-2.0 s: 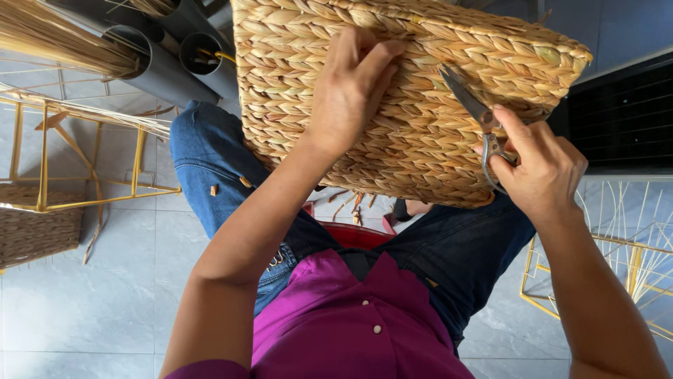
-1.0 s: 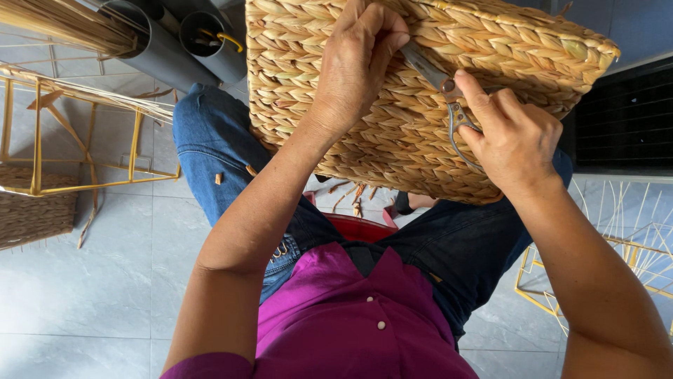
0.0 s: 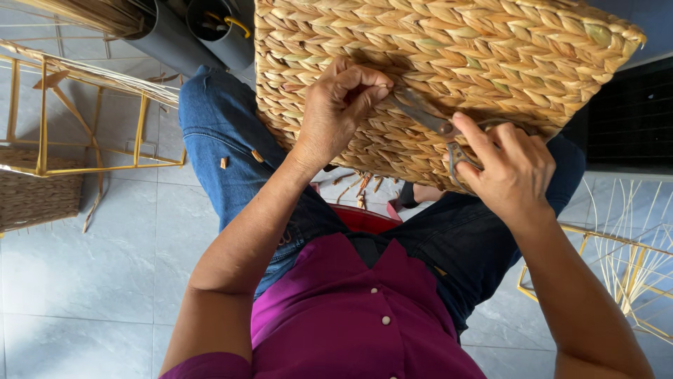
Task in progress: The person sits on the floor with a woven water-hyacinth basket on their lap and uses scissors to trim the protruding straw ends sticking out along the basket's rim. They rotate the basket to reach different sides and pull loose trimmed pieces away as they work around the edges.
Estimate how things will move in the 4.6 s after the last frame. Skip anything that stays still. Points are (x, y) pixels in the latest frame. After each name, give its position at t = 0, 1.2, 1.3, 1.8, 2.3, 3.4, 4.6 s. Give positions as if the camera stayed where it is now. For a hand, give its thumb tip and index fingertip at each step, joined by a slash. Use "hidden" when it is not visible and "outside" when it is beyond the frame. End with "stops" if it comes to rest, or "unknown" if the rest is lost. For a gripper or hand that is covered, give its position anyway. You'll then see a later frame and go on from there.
woven water-hyacinth basket: (431, 86) (437, 93) (441, 86) (436, 83) (428, 78) (431, 81) (418, 88)
metal scissors: (446, 126) (569, 135) (562, 133) (579, 116) (518, 127) (456, 123) (421, 147)
left hand: (383, 92)/(385, 84) (265, 78)/(243, 38) (276, 80)/(263, 42) (291, 84)/(273, 43) (354, 95)/(350, 72) (293, 60)/(293, 58) (394, 103)/(389, 99)
right hand: (467, 155)/(459, 119) (535, 161)/(578, 143) (531, 155)/(571, 137) (549, 134)/(585, 112) (489, 150)/(524, 118) (437, 154)/(461, 116) (432, 185)/(428, 138)

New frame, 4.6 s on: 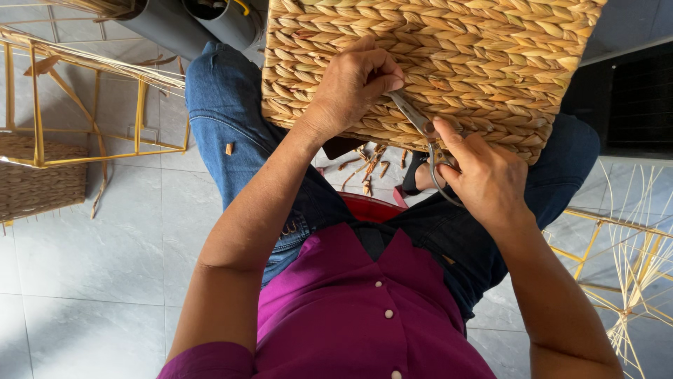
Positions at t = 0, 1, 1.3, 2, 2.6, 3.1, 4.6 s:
woven water-hyacinth basket: (426, 65) (420, 70) (417, 71) (406, 76) (401, 75) (404, 73) (407, 66)
metal scissors: (429, 128) (438, 150) (427, 143) (507, 186) (471, 175) (458, 165) (442, 111)
left hand: (401, 81)/(395, 77) (401, 100)/(399, 96) (401, 98)/(398, 94) (427, 172)/(444, 157) (443, 119)/(441, 117) (448, 120)/(445, 116) (413, 69)/(410, 62)
right hand: (440, 169)/(437, 119) (444, 187)/(448, 144) (437, 180)/(436, 136) (487, 217)/(522, 182) (461, 207)/(484, 168) (461, 203)/(467, 158) (450, 151)/(454, 103)

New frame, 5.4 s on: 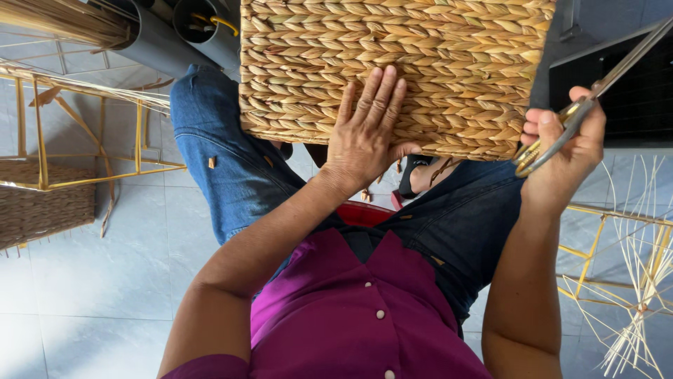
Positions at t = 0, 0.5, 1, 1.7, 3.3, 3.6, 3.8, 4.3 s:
woven water-hyacinth basket: (391, 72) (398, 70) (401, 68) (410, 70) (423, 57) (457, 58) (469, 58) (508, 76)
metal scissors: (587, 101) (585, 89) (581, 86) (603, 99) (514, 157) (429, 189) (615, 162) outside
left hand: (421, 150)/(401, 81) (443, 195)/(458, 144) (393, 153)/(375, 102) (379, 178)/(395, 162) unknown
right hand: (548, 114)/(569, 97) (551, 102)/(576, 83) (544, 103)/(577, 81) (565, 101)/(606, 81) (489, 166)/(500, 149) (431, 169)/(430, 148) (590, 169)/(602, 139) outside

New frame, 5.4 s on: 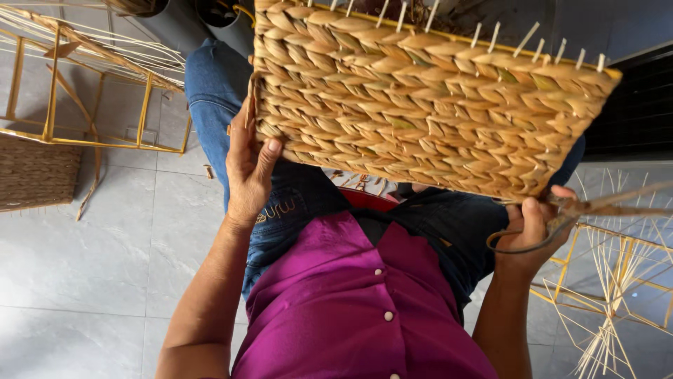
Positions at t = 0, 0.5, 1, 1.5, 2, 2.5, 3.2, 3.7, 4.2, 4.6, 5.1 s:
woven water-hyacinth basket: (421, 105) (418, 106) (416, 99) (418, 101) (417, 100) (415, 99) (415, 98) (415, 98) (434, 97) (437, 84) (430, 88)
metal scissors: (573, 208) (573, 207) (481, 175) (471, 159) (463, 159) (458, 158) (465, 176) (472, 177) (531, 161) (504, 141) (384, 100)
left hand: (278, 139)/(252, 95) (279, 133)/(246, 97) (383, 134)/(382, 120) (402, 141)/(396, 131) (406, 127)/(400, 119) (397, 108)/(393, 110) (401, 154)/(396, 144) (397, 151)/(396, 147) (415, 202)/(430, 144) (395, 196)/(409, 177) (281, 84)/(268, 81)
right hand: (530, 204)/(556, 189) (537, 201)/(568, 185) (467, 197)/(494, 162) (471, 182)/(481, 145) (466, 181)/(472, 146) (457, 185)/(473, 146) (469, 198)/(476, 160) (476, 192)/(483, 161) (500, 176)/(535, 145) (484, 169)/(516, 132) (416, 126)/(393, 85)

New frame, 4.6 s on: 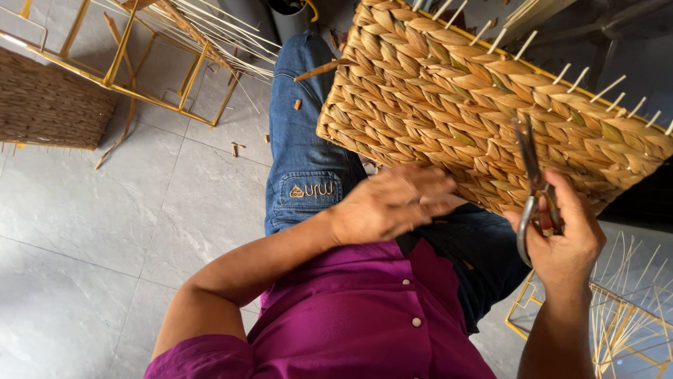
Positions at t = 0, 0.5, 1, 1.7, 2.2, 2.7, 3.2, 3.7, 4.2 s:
woven water-hyacinth basket: (489, 116) (487, 118) (481, 120) (485, 124) (482, 123) (459, 133) (444, 133) (430, 128) (423, 123)
metal scissors: (536, 184) (433, 119) (413, 109) (537, 180) (509, 182) (607, 236) (575, 246) (547, 251) (533, 248)
left hand: (422, 215)/(441, 199) (340, 83)/(328, 78) (317, 65)/(310, 68) (364, 128)/(369, 113) (423, 86)/(415, 78) (404, 106)/(400, 88) (420, 195)/(426, 184) (510, 208)/(537, 204) (523, 197)/(520, 190)
right hand: (509, 207)/(550, 178) (456, 152)/(447, 108) (442, 150)/(428, 101) (505, 198)/(552, 166) (487, 205)/(524, 177) (560, 241)/(610, 232) (540, 247)/(584, 241) (512, 254)/(559, 247) (510, 265)/(554, 246)

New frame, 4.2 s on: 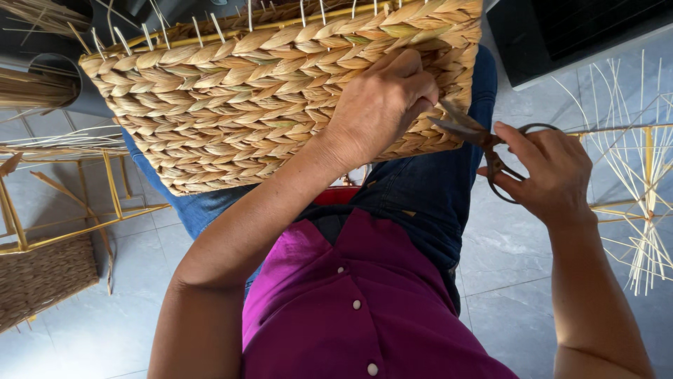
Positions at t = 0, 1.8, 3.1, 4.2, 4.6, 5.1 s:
woven water-hyacinth basket: (289, 97) (361, 78) (333, 50) (372, 71) (349, 75) (357, 70)
metal scissors: (487, 140) (530, 127) (552, 85) (499, 116) (551, 123) (532, 94)
left hand: (430, 104)/(421, 100) (520, 348)/(512, 323) outside unknown
right hand: (477, 168)/(502, 127) (500, 149)/(529, 115) (554, 112)/(540, 82) (462, 152)/(488, 108) (495, 152)/(542, 115) (473, 120)/(542, 86)

